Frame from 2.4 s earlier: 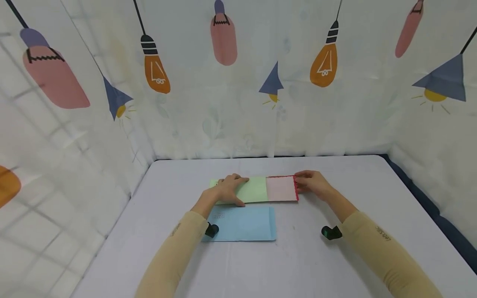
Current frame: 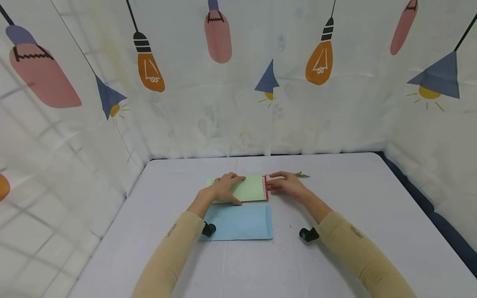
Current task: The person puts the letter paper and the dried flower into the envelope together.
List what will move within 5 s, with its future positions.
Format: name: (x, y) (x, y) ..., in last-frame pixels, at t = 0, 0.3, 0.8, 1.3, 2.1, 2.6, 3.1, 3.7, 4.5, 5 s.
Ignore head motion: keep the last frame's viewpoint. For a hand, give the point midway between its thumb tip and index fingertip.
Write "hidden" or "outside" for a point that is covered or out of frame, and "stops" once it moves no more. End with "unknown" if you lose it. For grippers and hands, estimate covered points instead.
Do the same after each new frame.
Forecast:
dried flower sprig: (298, 175) (298, 175) (298, 175) (298, 175) (298, 175) (292, 176) (291, 177) (288, 178) (289, 182) (276, 187)
right hand: (264, 180) (261, 180) (260, 181) (276, 182) (303, 174) (302, 175) (299, 178) (300, 181) (303, 185) (290, 188)

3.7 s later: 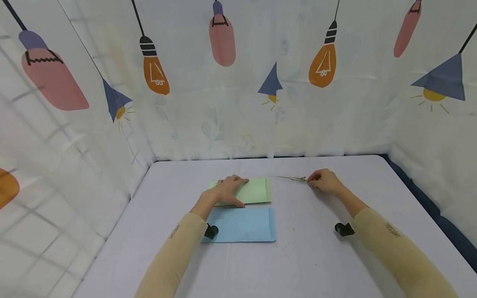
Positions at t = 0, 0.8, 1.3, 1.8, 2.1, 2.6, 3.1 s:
dried flower sprig: (293, 178) (294, 182) (282, 187) (271, 189) stops
right hand: (304, 183) (306, 187) (293, 190) (282, 191) (276, 191) (270, 191) (263, 189)

